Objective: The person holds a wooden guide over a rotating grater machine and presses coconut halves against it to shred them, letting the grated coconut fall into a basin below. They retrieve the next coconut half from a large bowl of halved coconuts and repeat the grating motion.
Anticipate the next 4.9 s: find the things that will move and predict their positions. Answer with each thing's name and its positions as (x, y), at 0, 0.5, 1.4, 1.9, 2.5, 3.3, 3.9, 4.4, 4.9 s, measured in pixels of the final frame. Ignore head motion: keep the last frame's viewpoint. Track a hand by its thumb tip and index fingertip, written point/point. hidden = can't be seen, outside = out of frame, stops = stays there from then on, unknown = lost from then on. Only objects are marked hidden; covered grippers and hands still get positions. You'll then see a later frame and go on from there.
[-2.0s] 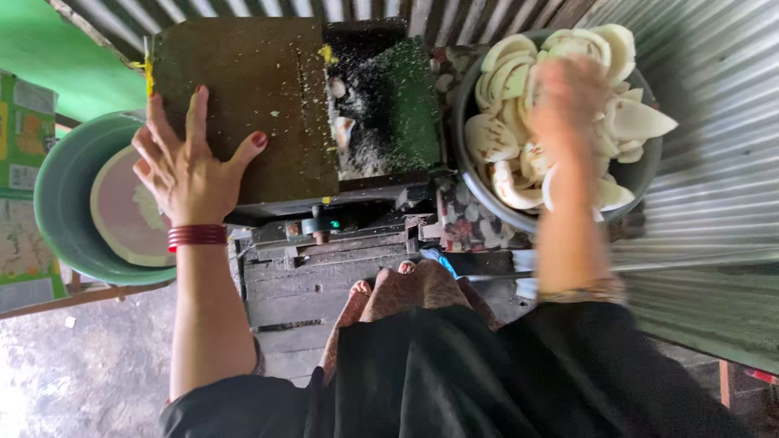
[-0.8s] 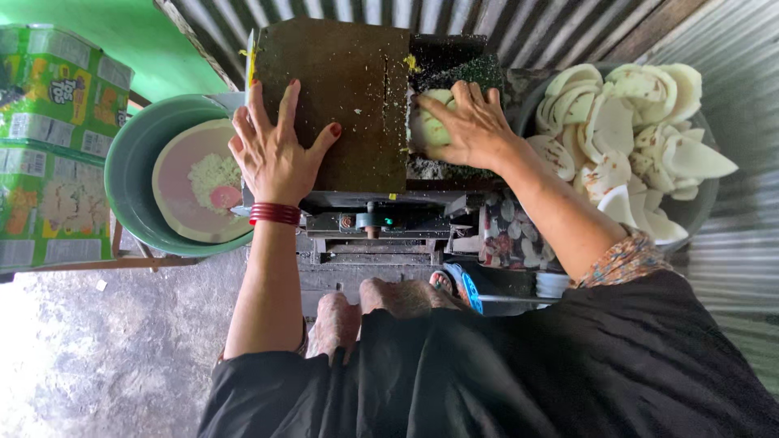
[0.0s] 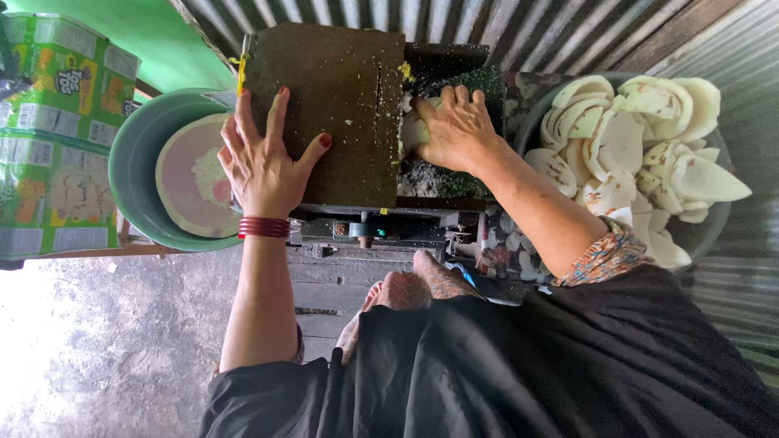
white coconut half: (417, 128) (422, 129) (421, 122) (422, 128) (421, 128) (416, 133) (413, 152) (414, 148) (413, 139)
right hand: (432, 150)/(425, 111) (430, 156)/(431, 108) (423, 159)/(422, 109) (442, 156)/(432, 106) (447, 158)/(442, 108) (418, 162)/(423, 134) (449, 153)/(445, 152) (427, 164)/(430, 140) (427, 170)/(430, 117)

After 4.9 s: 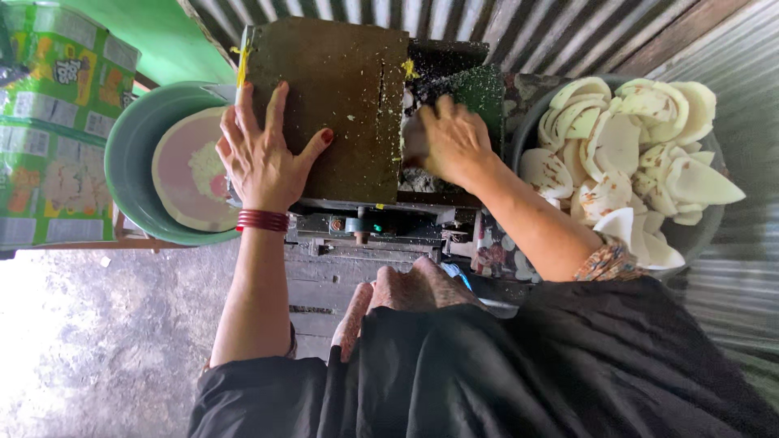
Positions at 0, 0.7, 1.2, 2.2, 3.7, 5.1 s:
left hand: (330, 136)/(279, 84) (321, 155)/(275, 105) unknown
right hand: (426, 168)/(430, 117) (410, 162)/(410, 157) (401, 171)/(407, 139) (438, 136)/(432, 117) (413, 145)/(419, 135) (644, 132)/(666, 91)

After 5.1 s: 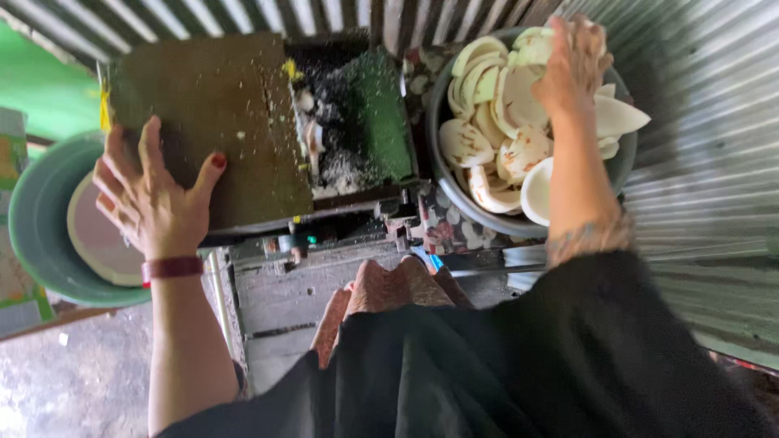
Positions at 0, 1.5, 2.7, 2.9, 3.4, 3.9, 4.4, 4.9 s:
white coconut half: (543, 46) (324, 109) (321, 141) (319, 138) (318, 134) (317, 138) (327, 130) (326, 134)
left hand: (225, 160)/(155, 124) (223, 146)/(148, 109) stops
right hand: (546, 74)/(554, 29) (352, 88)/(338, 79) (355, 151)/(330, 122) (349, 151)/(329, 121) (345, 152)/(324, 111) (336, 149)/(323, 106) (349, 127)/(332, 114) (348, 139)/(336, 119)

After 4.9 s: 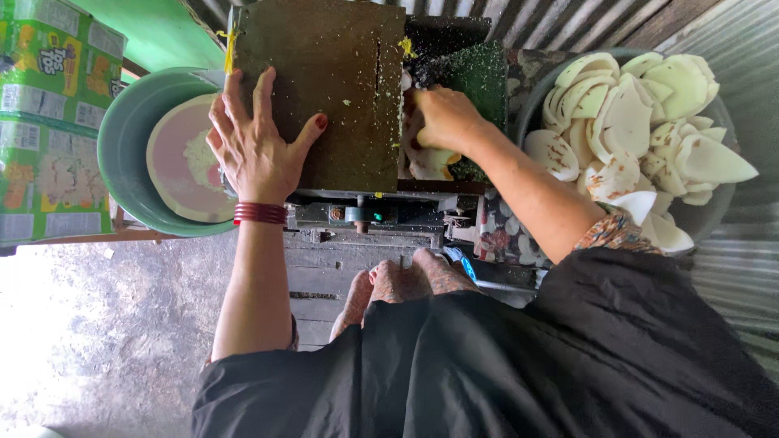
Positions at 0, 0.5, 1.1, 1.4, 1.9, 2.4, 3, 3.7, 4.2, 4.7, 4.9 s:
white coconut half: (414, 125) (411, 117) (407, 118) (415, 111) (412, 116) (416, 102) (416, 115) (412, 113) (414, 115) (413, 121) (412, 123)
right hand: (430, 134)/(424, 112) (427, 127)/(419, 93) (423, 123)/(413, 92) (430, 119)/(423, 97) (423, 123)/(418, 98) (427, 97)/(424, 66) (438, 114)/(436, 91) (411, 128)/(403, 84) (428, 122)/(424, 111) (409, 128)/(409, 112) (407, 121)/(402, 108)

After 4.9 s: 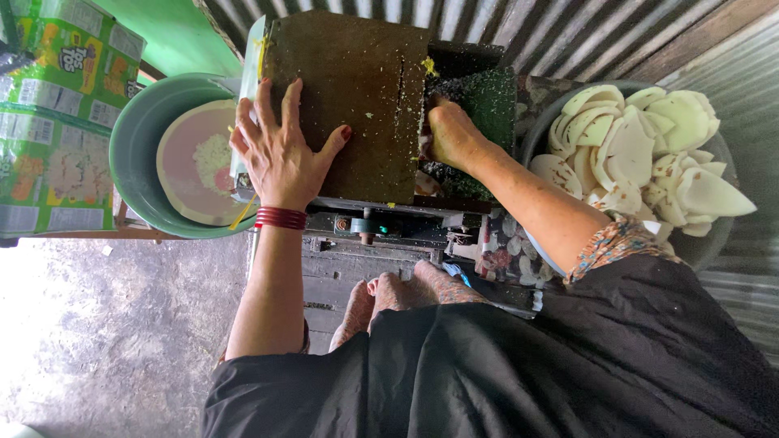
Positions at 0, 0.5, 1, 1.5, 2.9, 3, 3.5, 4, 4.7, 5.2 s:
white coconut half: (426, 141) (413, 138) (413, 139) (413, 136) (424, 123) (421, 123) (420, 130) (419, 154) (417, 135) (423, 123)
left hand: (347, 134)/(294, 82) (330, 137)/(258, 81) (331, 136)/(258, 81) (330, 136)/(258, 81) (331, 134)/(258, 80) stops
right hand: (422, 139)/(418, 126) (428, 145)/(425, 135) (422, 148)/(414, 133) (421, 141)/(414, 134) (451, 145)/(455, 124) (448, 147)/(451, 128) (442, 148)/(449, 119) (436, 169)/(441, 148) (431, 152)/(429, 141) (437, 132)/(436, 121)

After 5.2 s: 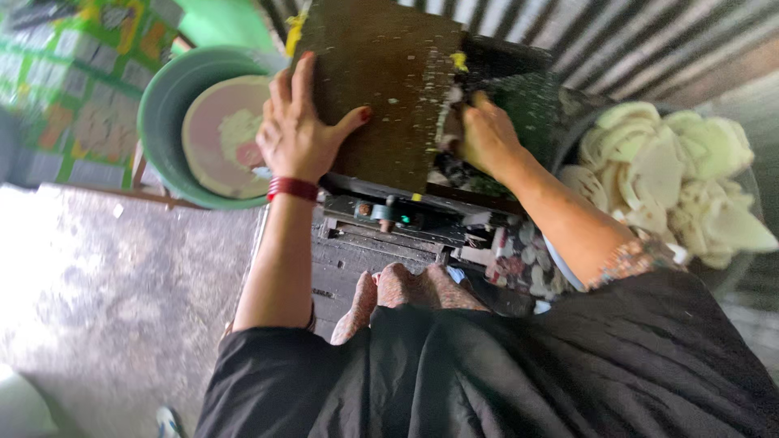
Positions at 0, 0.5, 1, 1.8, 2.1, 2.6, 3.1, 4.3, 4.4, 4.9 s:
white coconut half: (453, 124) hidden hidden (458, 126) (450, 128) (453, 119) (457, 118) (450, 151) stops
left hand: (366, 116)/(305, 53) (365, 84)/(299, 26) (364, 76)/(296, 18) (365, 109)/(303, 49) (342, 98)/(290, 59) outside outside (348, 107)/(281, 57) (350, 107)/(281, 57) (347, 111)/(286, 68)
right hand: (465, 135)/(467, 123) (466, 109)/(473, 97) (464, 101)/(470, 88) (468, 138)/(476, 129) (462, 144)/(464, 128) (460, 134)/(458, 106) (466, 135)/(464, 114) (465, 158)/(478, 151) stops

